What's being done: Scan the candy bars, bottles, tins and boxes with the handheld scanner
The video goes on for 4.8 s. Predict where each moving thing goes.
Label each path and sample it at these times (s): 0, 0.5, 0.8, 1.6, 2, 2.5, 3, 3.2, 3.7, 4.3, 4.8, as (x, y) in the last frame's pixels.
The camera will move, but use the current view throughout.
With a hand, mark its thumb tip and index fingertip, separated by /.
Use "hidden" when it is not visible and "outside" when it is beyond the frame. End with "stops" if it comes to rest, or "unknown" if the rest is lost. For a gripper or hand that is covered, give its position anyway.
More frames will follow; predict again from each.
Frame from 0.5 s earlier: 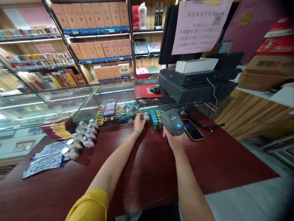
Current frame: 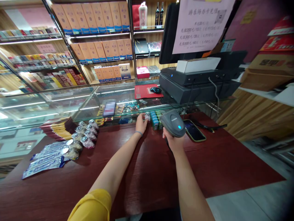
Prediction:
gray handheld barcode scanner: hidden (168, 124) (154, 128) (133, 148) (132, 149) (127, 154) (124, 162) (125, 160) (130, 150) (159, 125) (169, 123)
small pink candy bottle: (88, 142) (88, 142) (88, 142) (88, 142) (88, 141) (95, 146) (96, 146) (97, 146) (92, 150) (108, 137) (139, 124)
left hand: (148, 120)/(146, 114) (141, 124)/(137, 116) (114, 133)/(109, 127) (93, 145)/(83, 136) (92, 144)/(88, 137) (90, 145)/(94, 138) unknown

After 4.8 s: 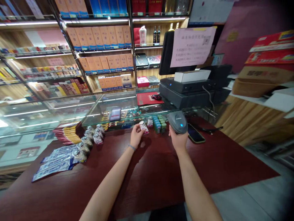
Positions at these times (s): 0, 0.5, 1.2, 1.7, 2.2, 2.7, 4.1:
gray handheld barcode scanner: (172, 125) (182, 122) (184, 122) (167, 128) (153, 133) (148, 138) (135, 156)
small pink candy bottle: (144, 128) (152, 125) stops
left hand: (145, 129)/(142, 125) (153, 129)/(151, 125) (152, 130)/(149, 125) (139, 134)/(137, 128) (101, 141)/(93, 135) (105, 143)/(98, 134) unknown

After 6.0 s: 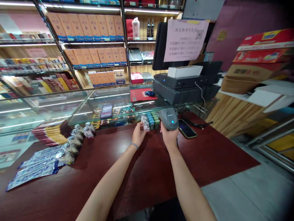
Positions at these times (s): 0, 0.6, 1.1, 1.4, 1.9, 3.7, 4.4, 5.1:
gray handheld barcode scanner: hidden hidden hidden (155, 125) (140, 138) (126, 151) (130, 145) (162, 120)
small pink candy bottle: (88, 133) (88, 133) (88, 133) (88, 133) (88, 136) (106, 137) (101, 140) (130, 133)
left hand: (149, 131)/(145, 124) (149, 131)/(146, 124) (141, 134)/(135, 124) (108, 133)/(104, 129) (93, 137)/(84, 130) (104, 136)/(106, 131) (99, 135)/(100, 129) (133, 135)/(127, 126)

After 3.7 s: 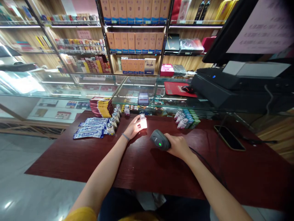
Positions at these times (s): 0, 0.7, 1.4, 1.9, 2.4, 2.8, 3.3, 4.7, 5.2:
gray handheld barcode scanner: (160, 140) (166, 135) (208, 120) (218, 120) (218, 121) (215, 121) (187, 122) (174, 129) (162, 136)
small pink candy bottle: (143, 122) (139, 123) (168, 124) (186, 128) stops
small pink candy bottle: (127, 111) (127, 111) (127, 111) (127, 111) (127, 111) (127, 111) (127, 111) (136, 117) (141, 123)
left hand: (143, 120)/(143, 116) (139, 118)/(138, 113) (170, 127)/(165, 117) (185, 133)/(184, 125) (185, 132)/(183, 122) (178, 135)/(174, 121) (137, 120)/(134, 115) (133, 113)/(131, 108) (138, 120)/(139, 113)
right hand: (165, 144)/(164, 139) (169, 140)/(168, 133) (199, 125)/(206, 120) (207, 124)/(214, 120) (206, 124)/(215, 119) (203, 125)/(208, 124) (180, 128)/(186, 121) (170, 134)/(174, 128) (166, 142)/(164, 130)

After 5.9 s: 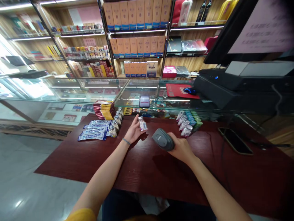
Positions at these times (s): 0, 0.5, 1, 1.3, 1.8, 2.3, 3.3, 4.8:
gray handheld barcode scanner: (163, 139) (198, 125) (236, 122) (245, 124) (244, 124) (215, 119) (162, 140) (155, 149)
small pink candy bottle: (142, 125) (150, 127) (187, 135) (190, 136) stops
small yellow candy bottle: (112, 131) (112, 131) (112, 131) (112, 131) (112, 131) (112, 131) (112, 130) (126, 135)
left hand: (140, 123)/(138, 115) (151, 126)/(145, 120) (189, 139)/(184, 131) (191, 141)/(188, 132) (193, 142)/(187, 132) (155, 127)/(149, 119) (117, 132)/(109, 126) (122, 131)/(124, 125)
right hand: (168, 145)/(165, 136) (190, 130)/(195, 124) (220, 125)/(221, 131) (229, 127)/(229, 133) (229, 127)/(230, 133) (203, 125)/(205, 125) (163, 146)/(162, 141) (161, 155)/(156, 147)

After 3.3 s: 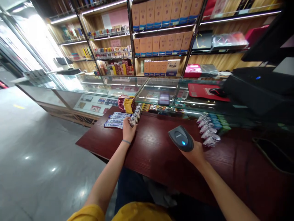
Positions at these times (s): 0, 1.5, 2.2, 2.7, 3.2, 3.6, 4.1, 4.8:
gray handheld barcode scanner: (181, 138) (172, 145) (221, 130) (242, 130) (263, 131) (264, 131) (267, 131) (223, 129)
small yellow candy bottle: (132, 122) (145, 127) (150, 125) (178, 118) (195, 118) stops
left hand: (137, 125)/(131, 118) (143, 123)/(144, 119) (152, 126)/(148, 115) (182, 120)/(176, 113) (198, 122)/(196, 116) (196, 121)/(194, 115) (196, 123)/(191, 114) (147, 116)/(144, 111)
right hand: (181, 143)/(181, 139) (178, 151)/(174, 143) (207, 135)/(213, 129) unknown

